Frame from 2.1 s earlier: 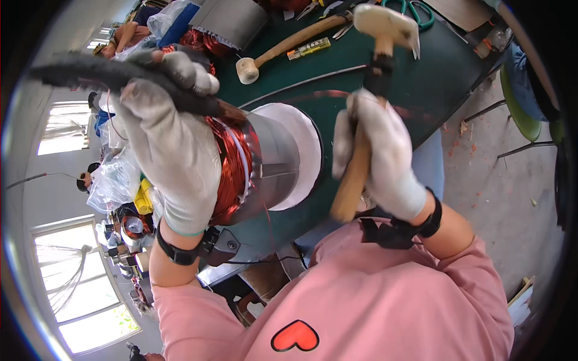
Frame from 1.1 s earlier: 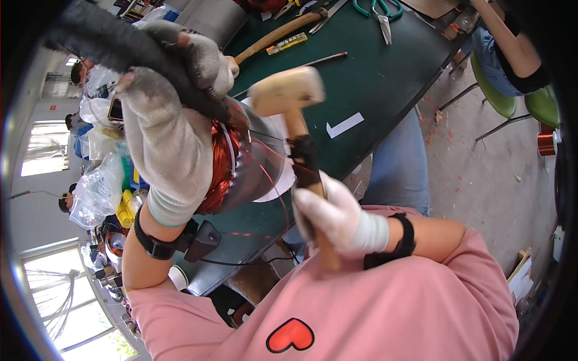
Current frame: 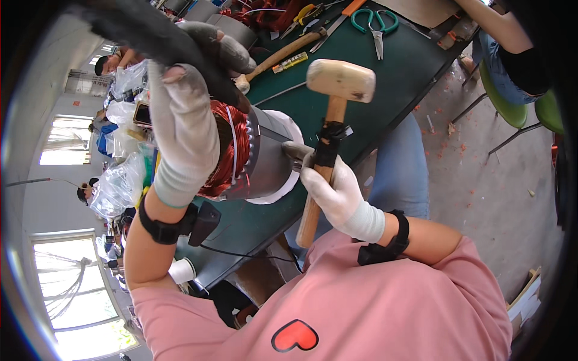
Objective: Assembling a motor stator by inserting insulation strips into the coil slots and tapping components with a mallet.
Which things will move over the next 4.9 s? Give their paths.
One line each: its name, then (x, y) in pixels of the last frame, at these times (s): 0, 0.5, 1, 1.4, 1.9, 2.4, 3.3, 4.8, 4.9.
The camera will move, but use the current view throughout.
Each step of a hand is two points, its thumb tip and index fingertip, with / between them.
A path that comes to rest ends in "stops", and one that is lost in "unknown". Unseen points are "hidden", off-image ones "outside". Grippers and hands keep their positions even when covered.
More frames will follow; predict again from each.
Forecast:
wooden mallet with black tape on the handle: (329, 144) (381, 114) (294, 139) (285, 117) (358, 83) (300, 151) (303, 152) (294, 142) (301, 130)
flat wedge tool wrapped in black tape: (167, 45) (163, 57) (167, 61) (161, 70) (167, 74) (216, 69) (170, 71) (159, 71) (144, 73)
left hand: (157, 70)/(208, 34) (154, 82)/(199, 48) (145, 77)/(184, 46) (139, 71)/(169, 54) (139, 77)/(178, 52) (174, 43)/(205, 31) (159, 95)/(198, 55) (143, 88)/(190, 47) (104, 95)/(169, 40)
right hand: (306, 178)/(297, 162) (376, 103)/(358, 120) (299, 151)/(309, 173) (286, 130)/(293, 157) (337, 96)/(324, 123) (294, 183)/(293, 192) (292, 175)/(295, 196) (285, 169)/(288, 180) (292, 164)/(296, 172)

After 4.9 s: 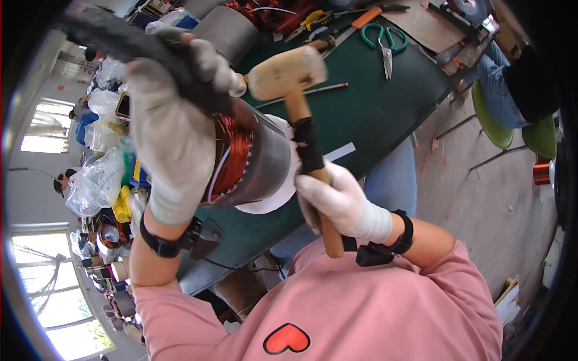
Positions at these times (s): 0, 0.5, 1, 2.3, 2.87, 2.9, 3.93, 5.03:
wooden mallet with black tape on the handle: (308, 144) (386, 70) (338, 42) stops
flat wedge tool wrapped in black tape: (154, 56) (381, 134) (373, 86) stops
steel motor stator with copper windings: (248, 153) (208, 146) (221, 153) (230, 144) (221, 155) (222, 156) stops
left hand: (93, 81)/(191, 20) (284, 169)/(256, 141) (259, 176)/(230, 153) (260, 198)/(236, 173) (143, 202)/(141, 184) (133, 203)/(134, 184) unknown
right hand: (299, 180)/(300, 189) (364, 80)/(359, 79) (303, 152)/(279, 120) (297, 185)/(283, 171) (193, 96)/(199, 93) (191, 93)/(194, 95) (338, 109)/(325, 100) (358, 141)/(356, 116)

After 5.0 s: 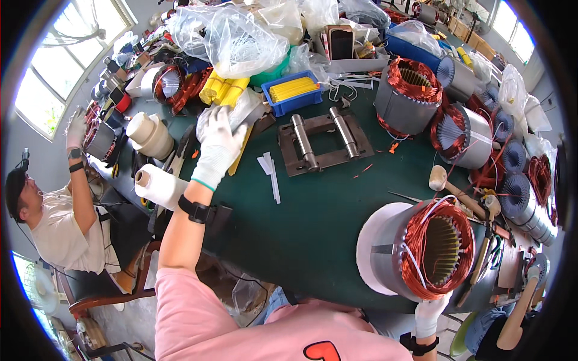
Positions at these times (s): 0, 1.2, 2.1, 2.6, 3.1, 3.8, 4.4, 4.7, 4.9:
small clear plastic bag of insulation papers: (247, 108) (317, 69) (325, 70) (326, 71) (335, 71) (335, 76) (331, 78) (328, 77) (311, 67)
left hand: (243, 126)/(227, 107) (309, 74)/(306, 72) (318, 78)/(317, 75) (328, 96)/(316, 67) (336, 82)/(335, 83) (340, 84)/(343, 80) (345, 86)/(344, 81) (341, 88)/(340, 82) (321, 64)/(316, 58)
right hand: (427, 284)/(443, 270) (416, 288)/(428, 275) (422, 288)/(430, 277) (423, 289)/(429, 278) (424, 288)/(428, 283) stops

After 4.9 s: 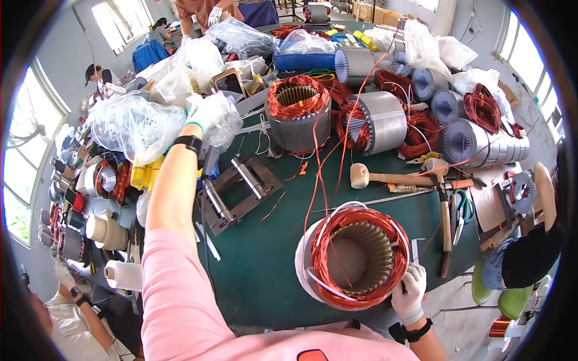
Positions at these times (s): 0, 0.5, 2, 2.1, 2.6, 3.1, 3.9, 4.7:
small clear plastic bag of insulation papers: (217, 120) (194, 125) (208, 123) (209, 122) (226, 139) (226, 139) hidden hidden
stack of white insulation papers: hidden hidden hidden hidden (350, 358) (405, 274) (426, 207) (426, 207)
left hand: (224, 114)/(219, 109) (197, 128)/(189, 119) (213, 133)/(213, 133) (213, 133)/(212, 133) (347, 359)/(372, 339) (403, 315)/(402, 296) (360, 328)/(356, 309) (334, 323)/(331, 318)
right hand: (398, 278)/(396, 274) (398, 277)/(395, 272) (397, 276)/(393, 272) (397, 277)/(393, 273) (415, 314)/(418, 305) (440, 252)/(425, 251) (392, 318)/(387, 316) (417, 358)/(416, 353)

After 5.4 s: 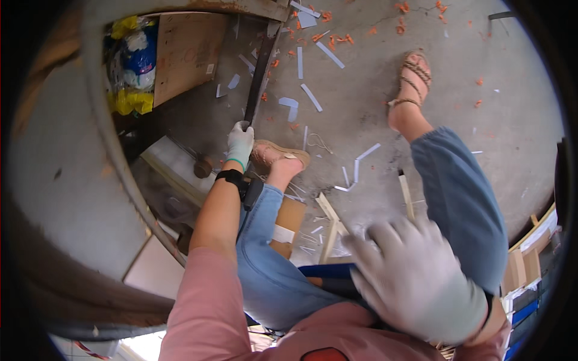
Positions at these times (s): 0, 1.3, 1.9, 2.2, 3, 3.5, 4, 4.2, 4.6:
white insulation paper piece: (234, 81) (235, 83) (286, 105) (280, 105) (295, 102) (295, 99) (294, 105) (274, 110) (229, 297)
white insulation paper piece: (291, 108) (291, 108) (291, 108) (291, 108) (298, 104) (295, 105) (294, 109) (275, 112) (251, 265)
left hand: (249, 127)/(244, 125) (240, 87)/(227, 86) (289, 112)/(286, 99) (286, 111)/(283, 102) (295, 109)/(295, 96) (291, 108)/(288, 92) (291, 111)/(288, 102) (276, 116)/(271, 111) (233, 220)/(233, 201)
right hand: (370, 271)/(370, 252) (408, 61)/(404, 68) (405, 62)/(404, 67) (402, 63)/(401, 67) (397, 65)/(398, 68) (396, 63)/(398, 64) (393, 64)/(396, 65) (359, 134)/(361, 125) (267, 272)/(267, 197)

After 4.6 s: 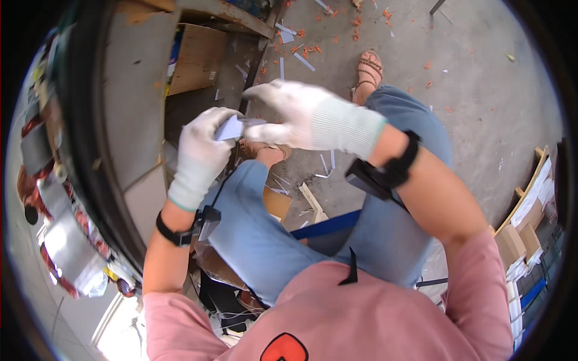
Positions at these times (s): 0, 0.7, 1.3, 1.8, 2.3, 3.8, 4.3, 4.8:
steel motor stator with copper windings: (70, 253) (70, 253) (70, 253) (70, 253) (70, 253) (70, 253) (80, 235) (74, 248)
white insulation paper piece: (229, 129) (150, 279) hidden hidden hidden (69, 274) (50, 240) (41, 250)
white insulation paper piece: (246, 126) hidden hidden hidden (236, 64) (44, 246) (43, 243) (38, 237)
left hand: (233, 132)/(235, 117) (150, 278)/(153, 267) (262, 222)/(280, 215) (223, 188)/(232, 188) (218, 205)/(219, 205) (64, 271)/(62, 267) (49, 242)/(47, 231) (39, 259)/(39, 240)
right hand: (256, 136)/(258, 94) (393, 219)/(390, 215) (404, 182)/(402, 177) (352, 152)/(354, 152) (242, 73)/(267, 86) (39, 234)/(51, 227) (40, 232)/(43, 232) (36, 230)/(37, 225)

